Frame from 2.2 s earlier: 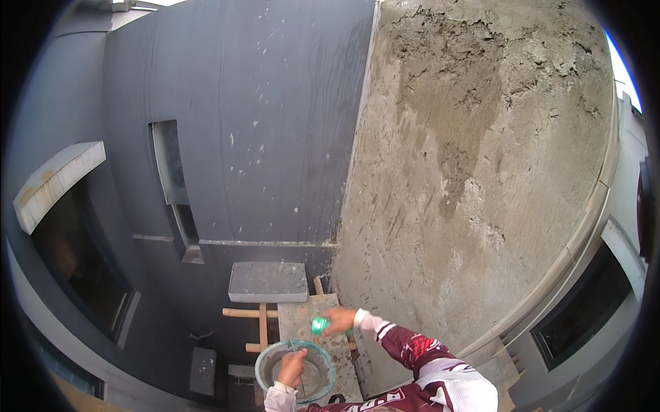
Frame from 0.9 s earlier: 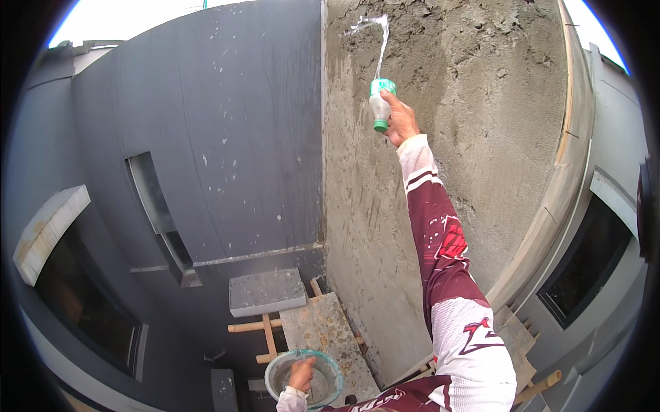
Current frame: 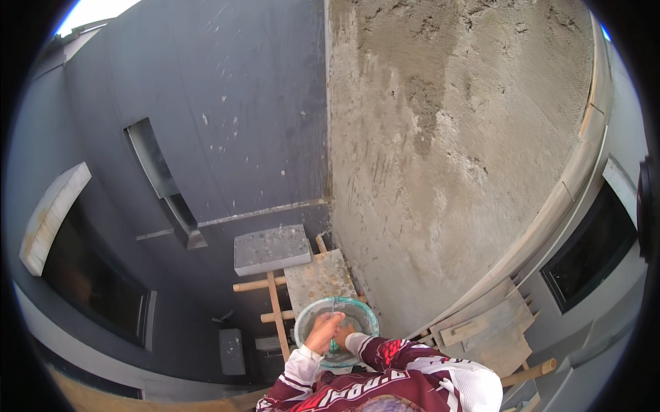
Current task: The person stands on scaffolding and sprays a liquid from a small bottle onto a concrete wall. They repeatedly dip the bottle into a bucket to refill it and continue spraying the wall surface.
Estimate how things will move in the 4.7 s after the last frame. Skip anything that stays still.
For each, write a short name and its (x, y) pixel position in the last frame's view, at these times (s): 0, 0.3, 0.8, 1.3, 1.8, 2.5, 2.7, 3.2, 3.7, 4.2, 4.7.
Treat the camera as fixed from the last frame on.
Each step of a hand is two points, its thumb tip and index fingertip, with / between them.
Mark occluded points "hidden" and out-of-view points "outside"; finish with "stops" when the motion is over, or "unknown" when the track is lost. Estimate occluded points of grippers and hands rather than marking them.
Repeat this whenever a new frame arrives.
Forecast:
teal cement-stained bucket: (336, 332) (330, 338) (305, 345) (314, 335) (335, 331) (303, 344) (312, 338) (341, 327) (327, 339) (300, 344) (319, 332)
cut plastic bottle with green label and cap: (336, 341) (339, 335) (378, 106) (324, 340) (335, 343) (366, 153) (341, 290) (344, 341) (351, 324) (365, 117) (333, 338)
left hand: (344, 314)/(346, 316) (336, 319)/(337, 324) (315, 325)/(313, 330) (320, 318)/(320, 321) (343, 314)/(344, 315) (313, 323)/(312, 327) (318, 319)/(318, 322) (346, 312)/(347, 313) (332, 321)/(334, 324) (312, 324)/(313, 325) (330, 315)/(332, 315)
right hand: (338, 344)/(332, 334) (336, 344)/(336, 332) (372, 103)/(375, 112) (328, 343)/(321, 333) (338, 351)/(330, 337) (360, 154)/(361, 159) (336, 293)/(333, 280) (340, 338)/(336, 331) (347, 326)/(350, 317) (358, 116)/(365, 123) (339, 340)/(330, 326)

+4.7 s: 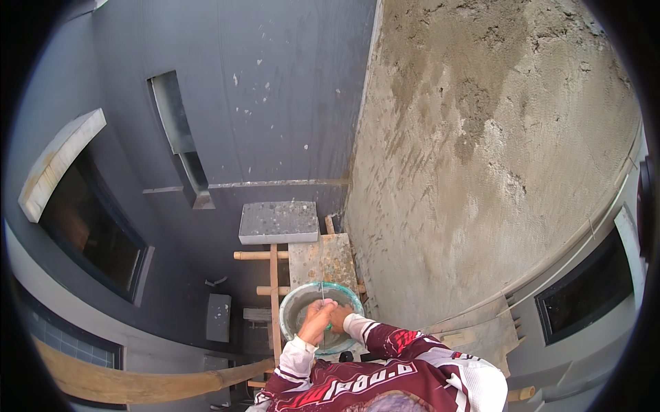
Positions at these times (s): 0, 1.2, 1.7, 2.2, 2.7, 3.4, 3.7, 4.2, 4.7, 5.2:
teal cement-stained bucket: (321, 318) (311, 320) (333, 319) (352, 320) (317, 318) (324, 316) (343, 316) (356, 323) (314, 315) (323, 316)
cut plastic bottle with green label and cap: (329, 324) (484, 92) (334, 321) (340, 330) (420, 175) (358, 296) (355, 309) (350, 325) (494, 23) (351, 293)
left hand: (336, 302)/(337, 303) (326, 302)/(326, 305) (340, 304)/(342, 305) (364, 307)/(364, 309) (330, 299)/(328, 304) (339, 298)/(337, 302) (363, 303)/(363, 305) (367, 306)/(366, 309) (334, 298)/(332, 302) (336, 295)/(336, 298)
right hand: (334, 327)/(328, 312) (484, 90)/(475, 94) (335, 327)/(331, 309) (332, 333)/(330, 319) (424, 178)/(430, 170) (356, 298)/(361, 284) (342, 330)/(340, 315) (345, 332)/(346, 316) (489, 20)/(485, 28) (350, 298)/(348, 282)

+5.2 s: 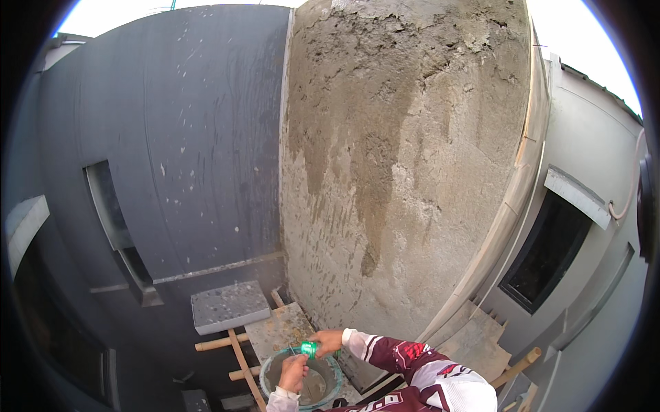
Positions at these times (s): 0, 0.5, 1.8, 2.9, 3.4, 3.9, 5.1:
teal cement-stained bucket: (301, 378) (321, 368) (308, 373) (277, 382) (301, 372) (336, 363) (316, 367)
cut plastic bottle with green label and cap: (318, 350) hidden (309, 381) (326, 132) (304, 377) (329, 377) (333, 364)
left hand: (305, 356)/(306, 359) (328, 352)/(330, 354) (315, 356)/(316, 358) (287, 360)/(289, 362) (307, 355)/(309, 356) (334, 349)/(337, 352) (320, 348)/(322, 355)
right hand: (318, 355)/(310, 342) (314, 383)/(309, 373) (313, 382)/(307, 373) (321, 133)/(321, 138) (308, 377)/(299, 368) (322, 383)/(315, 371) (332, 370)/(328, 355)

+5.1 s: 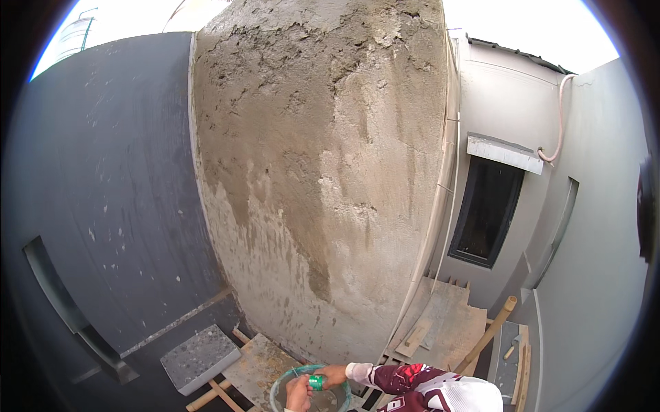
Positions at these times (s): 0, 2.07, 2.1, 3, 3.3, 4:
teal cement-stained bucket: (310, 392) (319, 378) (319, 376) (316, 383) (304, 399) (307, 390)
cut plastic bottle with green label and cap: (324, 382) (318, 383) (317, 383) (318, 385) (322, 236) (311, 399)
left hand: (305, 374)/(310, 379) (315, 368)/(319, 369) (315, 366)/(320, 367) (308, 368)/(311, 372) (300, 382)/(302, 386) (307, 372)/(308, 377)
right hand: (326, 388)/(314, 376) (325, 387)/(313, 377) (324, 385)/(314, 377) (321, 393)/(316, 378) (320, 248)/(318, 238) (320, 403)/(310, 392)

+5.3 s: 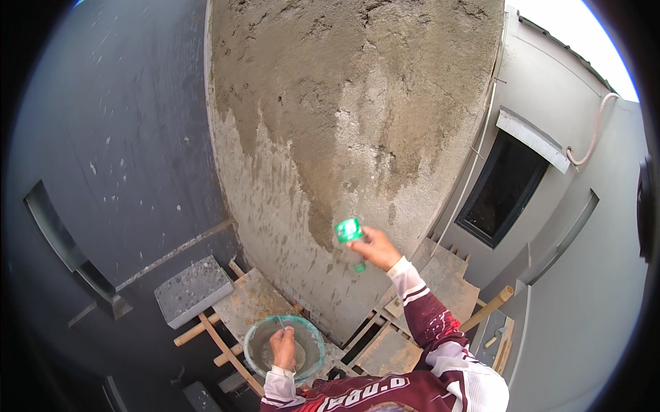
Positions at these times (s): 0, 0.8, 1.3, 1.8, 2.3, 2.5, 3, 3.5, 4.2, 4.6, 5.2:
teal cement-stained bucket: (285, 348) (325, 329) (306, 345) (297, 343) (324, 325) (324, 327) (312, 350) (300, 350) (326, 329) (307, 349) (281, 357)
cut plastic bottle with green label and cap: (353, 242) (357, 258) (360, 268) (337, 310) (316, 338) (318, 334) (323, 319) (328, 288) (321, 322) (317, 338) (296, 278)
left hand: (289, 329)/(292, 334) (335, 318)/(337, 321) (306, 327)/(309, 330) (299, 326)/(302, 331) (315, 313)/(324, 316) (321, 312)/(329, 315) (303, 328)/(309, 331) (299, 328)/(303, 331) (331, 317)/(336, 317) (302, 331)/(306, 337) (283, 336)/(289, 341)
right hand: (348, 247)/(350, 239) (321, 343)/(318, 336) (360, 276)/(361, 263) (336, 315)/(338, 298) (321, 339)/(313, 331) (318, 345)/(311, 336) (322, 325)/(321, 310) (325, 293)/(323, 282) (313, 347)/(307, 338) (315, 342)/(313, 327) (295, 284)/(294, 269)

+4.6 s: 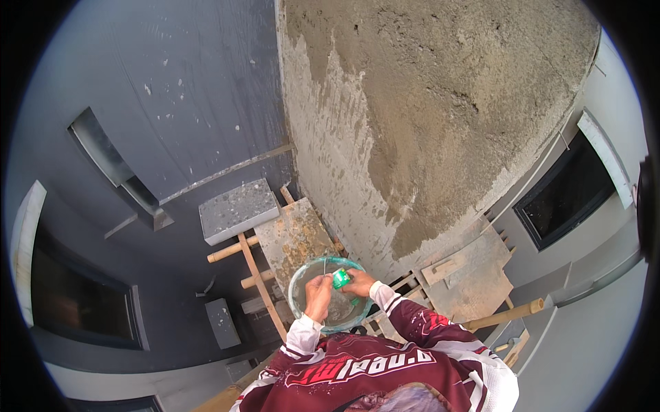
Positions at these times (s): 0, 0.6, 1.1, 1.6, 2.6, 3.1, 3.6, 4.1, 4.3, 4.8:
teal cement-stained bucket: (330, 295) (301, 297) (328, 273) (339, 280) (281, 305) (303, 274) (319, 277) (307, 303) (291, 311) (302, 299)
cut plastic bottle with green label and cap: (344, 284) (340, 217) (329, 281) (325, 252) (314, 178) (312, 273) (323, 268) (333, 262) (325, 108) (318, 272)
left hand: (331, 274)/(333, 281) (309, 275)/(314, 282) (326, 262)/(336, 263) (350, 262)/(356, 264) (283, 283)/(290, 283) (299, 264)/(310, 263) (321, 262)/(330, 262) (298, 284)/(304, 290) (295, 285)/(299, 291) (304, 278)/(309, 284)
right hand: (340, 289)/(343, 272) (338, 223)/(341, 207) (334, 279)/(329, 271) (333, 291)/(330, 277) (314, 184)/(318, 163) (322, 278)/(309, 263) (317, 289)/(310, 274) (322, 262)/(328, 261) (329, 108)/(328, 114) (320, 279)/(311, 260)

